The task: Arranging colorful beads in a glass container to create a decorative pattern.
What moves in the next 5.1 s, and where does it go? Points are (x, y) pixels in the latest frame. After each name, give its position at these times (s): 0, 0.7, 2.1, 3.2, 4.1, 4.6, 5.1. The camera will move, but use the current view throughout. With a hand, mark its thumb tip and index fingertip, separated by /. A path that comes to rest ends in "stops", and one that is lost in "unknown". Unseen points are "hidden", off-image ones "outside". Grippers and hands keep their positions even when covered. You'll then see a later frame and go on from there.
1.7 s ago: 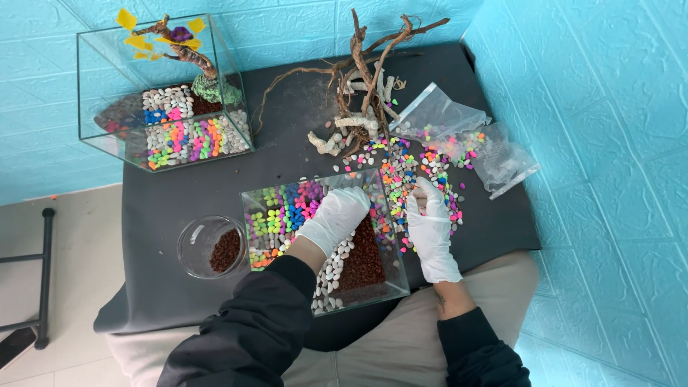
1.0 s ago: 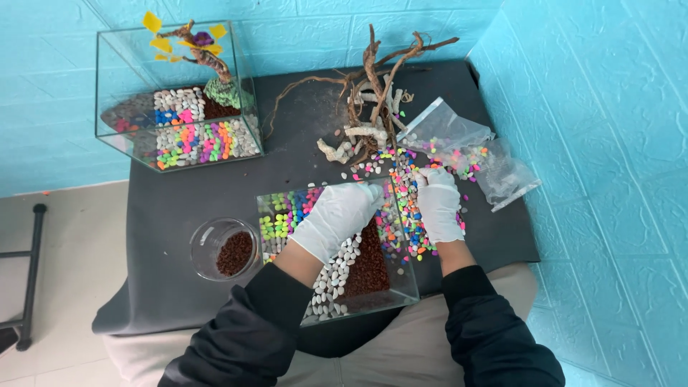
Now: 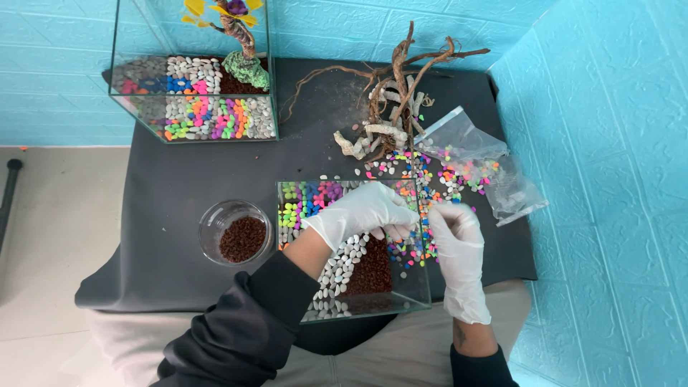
left hand: (417, 224)/(412, 221) (400, 208)/(396, 212) (420, 174)/(422, 187) (369, 221)/(365, 218) (376, 218)/(367, 213) (392, 209)/(380, 209) (407, 190)/(408, 202)
right hand: (431, 211)/(437, 207) (432, 206)/(433, 193) (443, 195)/(444, 183) (424, 206)/(425, 196) (437, 204)/(437, 196) (405, 203)/(410, 201) (433, 199)/(435, 188)

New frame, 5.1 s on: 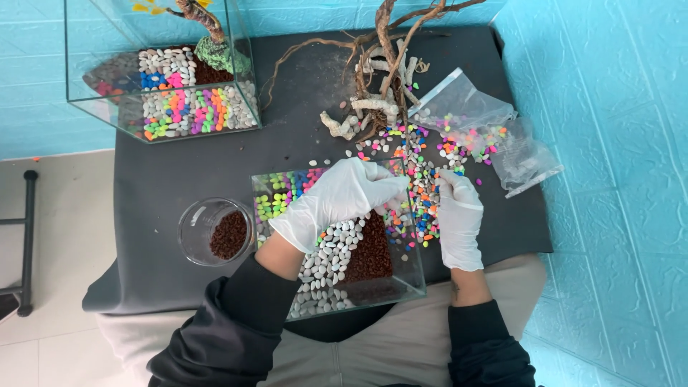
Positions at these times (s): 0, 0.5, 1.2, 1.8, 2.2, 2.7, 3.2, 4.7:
small white pebble: hidden hidden (433, 184) (409, 199) hidden hidden hidden hidden
left hand: (401, 185)/(405, 197) (404, 189)/(407, 199) (408, 192)/(407, 199) (413, 205)/(410, 198) (376, 203)/(372, 202) (378, 200)/(371, 201) (384, 202)/(375, 200) (386, 209)/(375, 188)
right hand: (440, 183)/(441, 172) (433, 194)/(438, 182) (435, 186)/(439, 176) (417, 204)/(420, 192) (433, 189)/(438, 178) (428, 187)/(432, 176) (428, 187)/(433, 176) (403, 224)/(406, 219)

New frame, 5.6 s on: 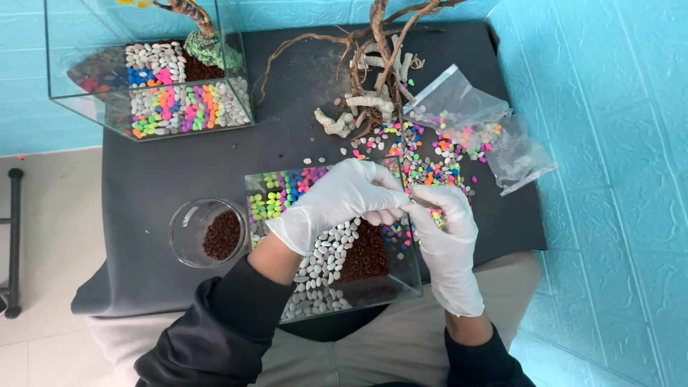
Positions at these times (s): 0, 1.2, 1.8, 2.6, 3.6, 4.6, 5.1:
left hand: (408, 204)/(405, 200) (365, 228)/(361, 224) (360, 230)/(357, 222) (372, 219)/(362, 209) (386, 216)/(367, 202) (391, 203)/(376, 203) (411, 182)/(406, 167)
right hand: (409, 204)/(423, 191) (422, 193)/(421, 182) (455, 184)/(454, 175) (439, 215)/(440, 202) (441, 195)/(436, 182) (409, 168)/(413, 161) (413, 182)/(420, 169)

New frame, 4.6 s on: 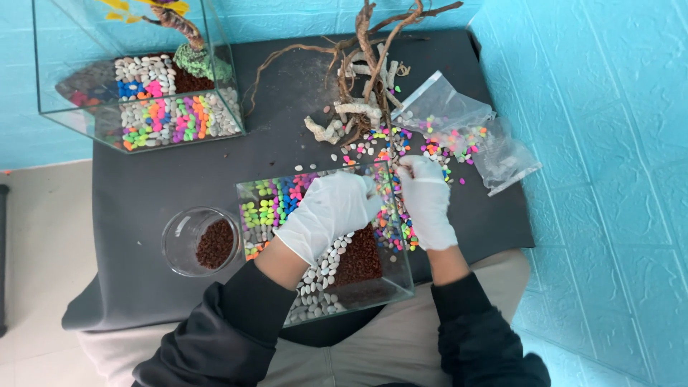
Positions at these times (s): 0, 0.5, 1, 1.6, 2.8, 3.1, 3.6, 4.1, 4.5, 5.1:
left hand: (380, 202)/(365, 203) (396, 179)/(392, 166) (372, 213)/(362, 215) (356, 225)/(352, 225) (396, 200)/(394, 186) (373, 202)/(369, 198) (378, 202)/(369, 199) (372, 207)/(360, 203) (367, 205)/(351, 202) (372, 204)/(358, 201)
right hand: (397, 168)/(401, 161) (399, 180)/(405, 167) (414, 193)/(416, 182) (407, 190)/(409, 183) (399, 201)/(409, 190) (420, 192)/(423, 179) (406, 192)/(409, 179) stops

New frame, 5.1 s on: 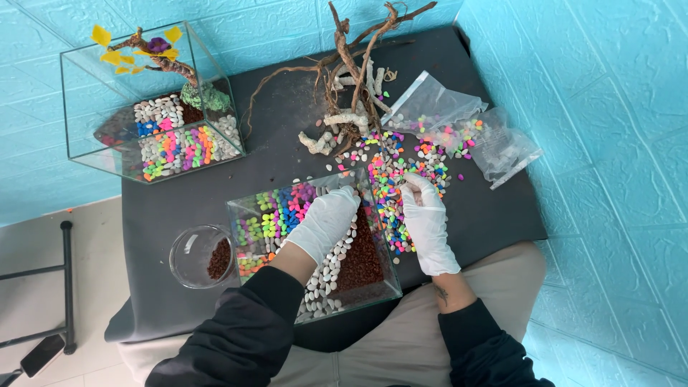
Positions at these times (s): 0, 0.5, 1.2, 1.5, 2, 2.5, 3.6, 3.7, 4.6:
left hand: (371, 206)/(357, 205) (373, 203)/(362, 196) (370, 202)/(361, 198) (361, 179)/(356, 177) (367, 181)/(369, 174) (361, 205)/(360, 197) (363, 205)/(357, 203) (365, 206)/(359, 204) (369, 189)/(360, 183)
right hand: (401, 188)/(404, 177) (424, 182)/(420, 172) (423, 157)/(426, 153) (410, 160)/(417, 157) (373, 180)/(376, 173) (413, 194)/(414, 184) (415, 193)/(416, 181) (423, 185)/(423, 175) (444, 164)/(445, 158)

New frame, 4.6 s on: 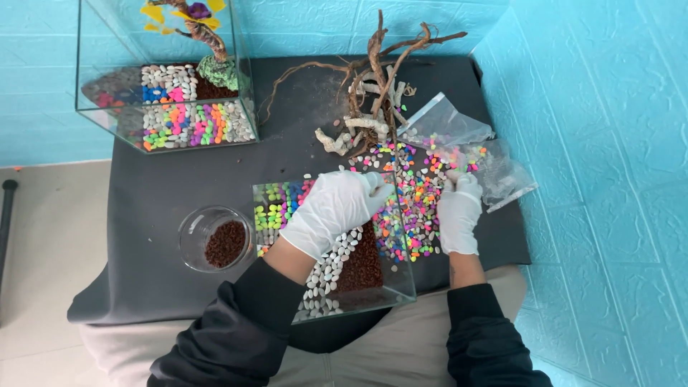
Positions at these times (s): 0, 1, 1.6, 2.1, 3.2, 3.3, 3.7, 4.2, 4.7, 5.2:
left hand: (388, 193)/(377, 186) (229, 304)/(217, 291) (231, 335)/(199, 311) (247, 336)/(223, 312) (258, 303)/(243, 259) (262, 297)/(242, 257) (263, 291)/(243, 252) (265, 289)/(244, 253) (270, 277)/(249, 243) (271, 282)/(250, 244)
right hand: (447, 181)/(449, 176) (313, 253)/(314, 251) (379, 269)/(382, 262) (349, 279)/(350, 279) (424, 251)/(420, 240) (418, 251)/(415, 243) (416, 236)/(416, 237) (437, 223)/(435, 214) (409, 236)/(411, 232) (327, 272)/(334, 269)

